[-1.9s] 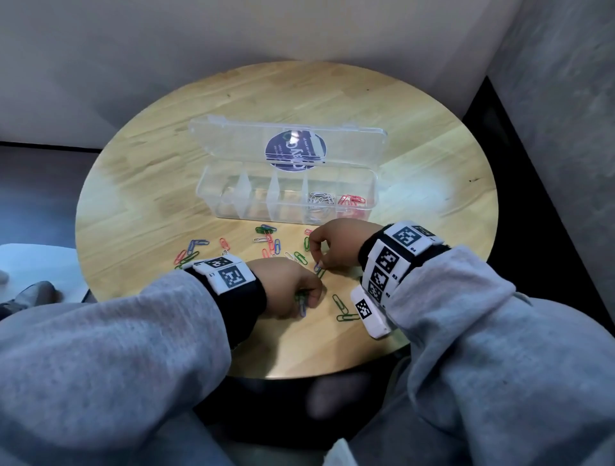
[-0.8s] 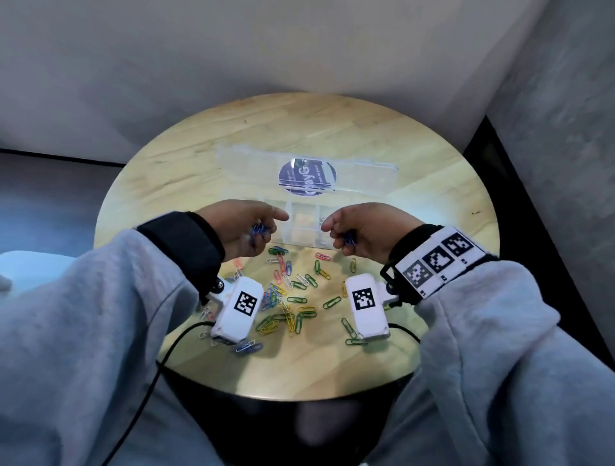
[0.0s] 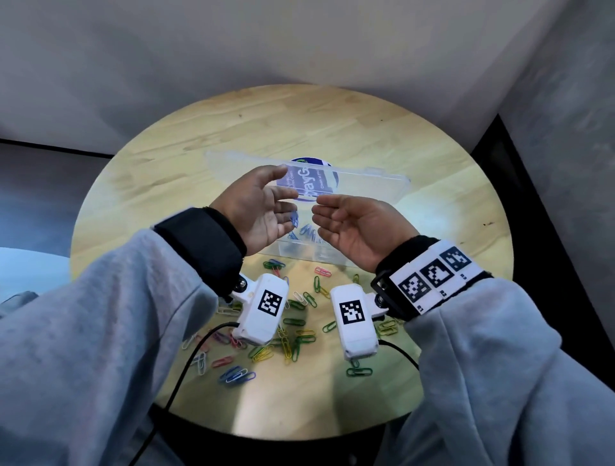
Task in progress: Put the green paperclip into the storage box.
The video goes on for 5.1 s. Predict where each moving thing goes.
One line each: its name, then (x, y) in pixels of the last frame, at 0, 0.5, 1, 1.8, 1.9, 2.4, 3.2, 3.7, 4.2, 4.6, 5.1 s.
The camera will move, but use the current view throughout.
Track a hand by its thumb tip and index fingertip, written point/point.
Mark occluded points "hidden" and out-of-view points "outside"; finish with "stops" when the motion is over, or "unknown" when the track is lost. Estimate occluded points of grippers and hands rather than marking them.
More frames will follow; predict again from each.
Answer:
bunch of green paperclips: hidden hidden hidden hidden hidden (427, 309) (377, 318) (345, 324) hidden hidden hidden
left hand: (289, 172)/(309, 198) (333, 291)/(333, 285) (336, 348)/(341, 314) (333, 331)/(333, 333) (342, 328)/(342, 326) (352, 353)/(358, 351) (289, 293)/(303, 291) (281, 314)/(283, 321) (255, 342)/(266, 338) (245, 342)/(250, 342) (270, 337)/(275, 334)
right hand: (324, 211)/(310, 199) (384, 294)/(384, 293) (379, 344)/(378, 322) (383, 334)/(381, 336) (384, 335)/(386, 340) (411, 290)/(402, 305) (368, 365)/(362, 364) (352, 324)/(338, 326) (319, 328)/(342, 335) (295, 353)/(312, 342) (297, 350)/(315, 333)

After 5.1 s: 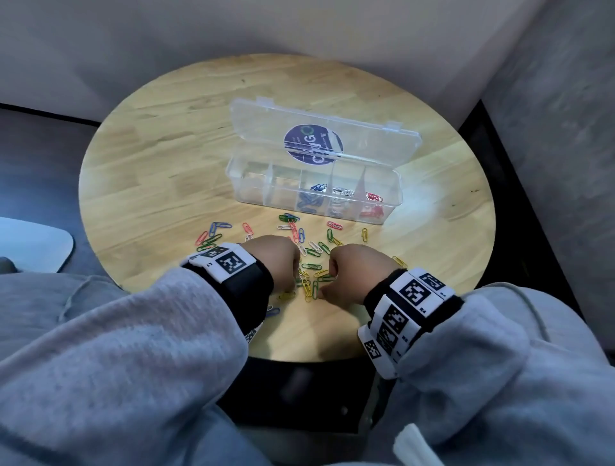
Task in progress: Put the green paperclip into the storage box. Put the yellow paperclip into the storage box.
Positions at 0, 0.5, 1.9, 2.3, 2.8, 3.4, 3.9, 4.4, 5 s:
bunch of green paperclips: hidden hidden (288, 236) (270, 198) (282, 158) hidden hidden hidden hidden
bunch of green paperclips: hidden hidden (353, 252) (344, 213) (289, 173) hidden hidden hidden hidden
bunch of yellow paperclips: (397, 267) (397, 267) (397, 267) (397, 267) (397, 267) (397, 267) (395, 269) (388, 270) (406, 241)
left hand: (293, 277)/(296, 276) (301, 283)/(297, 275) (284, 229)/(300, 224) (264, 188)/(289, 185) (276, 139)/(290, 139) (311, 218)/(326, 211) (300, 278)/(325, 269) (314, 296)/(317, 287) (308, 296)/(309, 288)
right hand: (317, 289)/(333, 274) (324, 285)/(323, 279) (350, 252)/(339, 244) (353, 219)/(333, 203) (313, 162)/(297, 158) (401, 203)/(397, 204) (402, 262)/(407, 253) (394, 273)/(396, 271) (404, 237)/(400, 237)

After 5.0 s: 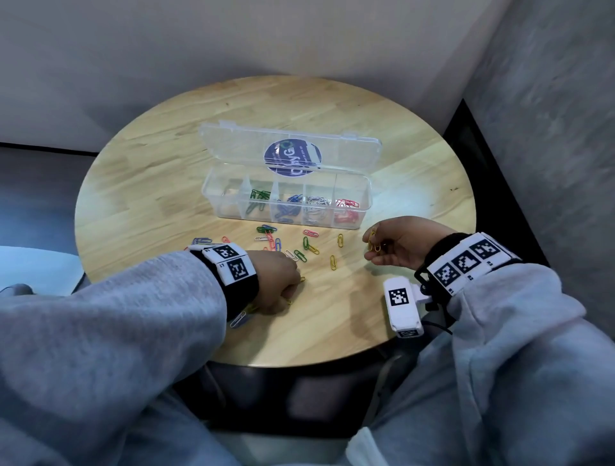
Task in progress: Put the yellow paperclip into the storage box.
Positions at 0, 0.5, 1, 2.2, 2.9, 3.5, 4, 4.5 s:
bunch of yellow paperclips: hidden hidden (283, 247) hidden hidden hidden hidden (274, 237)
left hand: (283, 303)/(286, 296) (271, 299)/(275, 296) (286, 235)/(286, 236) (286, 271)/(285, 272) (299, 269)/(304, 261) (300, 274)/(298, 272) (303, 279)/(301, 277) (279, 230)/(284, 229)
right hand: (373, 241)/(367, 241) (370, 240)/(367, 240) (349, 257)/(359, 256) (334, 268)/(345, 263) (332, 268)/(334, 263) (330, 262)/(344, 260) (351, 267)/(348, 270) (342, 272)/(345, 269)

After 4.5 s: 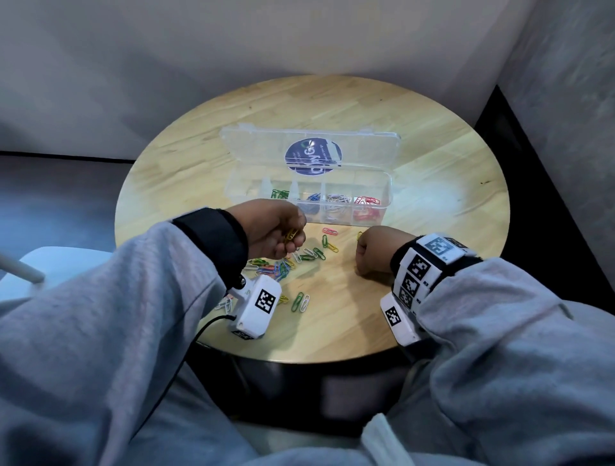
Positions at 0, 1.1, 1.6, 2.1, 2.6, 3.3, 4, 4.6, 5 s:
bunch of yellow paperclips: (290, 234) hidden hidden (274, 237) hidden hidden (276, 225) hidden hidden
bunch of yellow paperclips: hidden hidden (383, 254) hidden hidden hidden hidden (361, 249) (354, 247)
left hand: (295, 228)/(299, 227) (274, 302)/(278, 298) (285, 250)/(281, 241) (278, 226)/(286, 235) (286, 264)/(283, 269) (279, 287)/(277, 284) (286, 217)/(285, 215) (290, 255)/(294, 249) (290, 263)/(294, 259)
right hand: (362, 270)/(365, 267) (371, 248)/(365, 249) (370, 244)/(366, 250) (366, 245)/(370, 248) (386, 249)/(366, 242) (369, 251)/(368, 248) (364, 264)/(364, 264) (357, 241)/(346, 243) (336, 248)/(335, 245)

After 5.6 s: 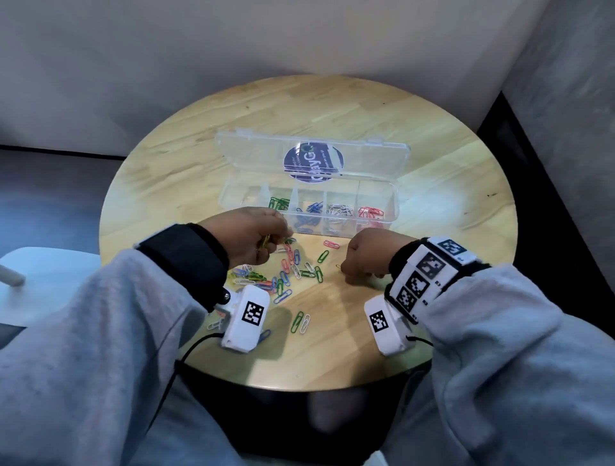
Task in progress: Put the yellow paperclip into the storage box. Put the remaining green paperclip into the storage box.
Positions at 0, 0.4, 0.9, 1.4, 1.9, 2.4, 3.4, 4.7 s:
bunch of yellow paperclips: (264, 241) (223, 213) (223, 191) (248, 201) stops
bunch of yellow paperclips: (346, 259) (338, 257) (274, 189) (251, 202) stops
left hand: (288, 235)/(284, 233) (228, 203)/(222, 201) (199, 150)/(212, 163) (194, 134)/(228, 151) (245, 237)/(248, 243) (243, 268)/(255, 265) (266, 286)/(257, 280) (256, 291)/(264, 283)
right hand: (349, 274)/(356, 274) (336, 261)/(320, 255) (268, 183)/(245, 174) (251, 182)/(244, 179) (314, 252)/(309, 252) (323, 270)/(321, 266) (328, 264)/(327, 266) (315, 299)/(316, 298)

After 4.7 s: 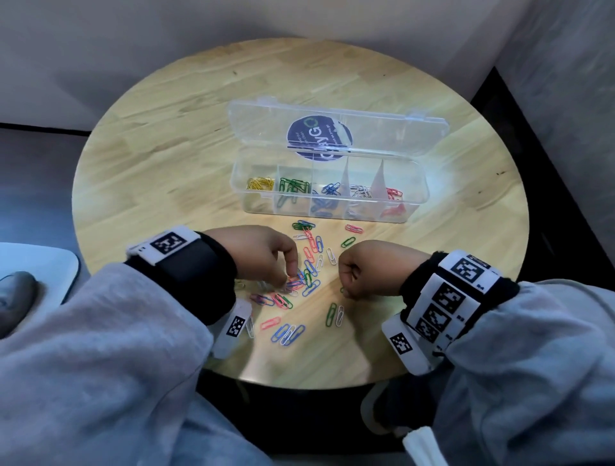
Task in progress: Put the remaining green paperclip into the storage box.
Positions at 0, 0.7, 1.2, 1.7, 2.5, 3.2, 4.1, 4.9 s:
bunch of green paperclips: hidden hidden hidden hidden (272, 253) (276, 237) hidden hidden
bunch of green paperclips: hidden (365, 278) (343, 292) (336, 299) (353, 276) (368, 255) hidden (361, 270)
left hand: (286, 286)/(294, 276) (275, 297)/(280, 286) (278, 294)/(278, 285) (278, 296)/(276, 291) (301, 252)/(290, 244) (296, 224)/(303, 228) (272, 284)/(274, 278) (281, 296)/(280, 290)
right hand: (347, 289)/(349, 289) (349, 272)/(339, 281) (332, 319)/(322, 310) (330, 316)/(327, 313) (346, 284)/(349, 281) (344, 239)/(349, 246) (356, 264)/(356, 261) (341, 263)/(340, 262)

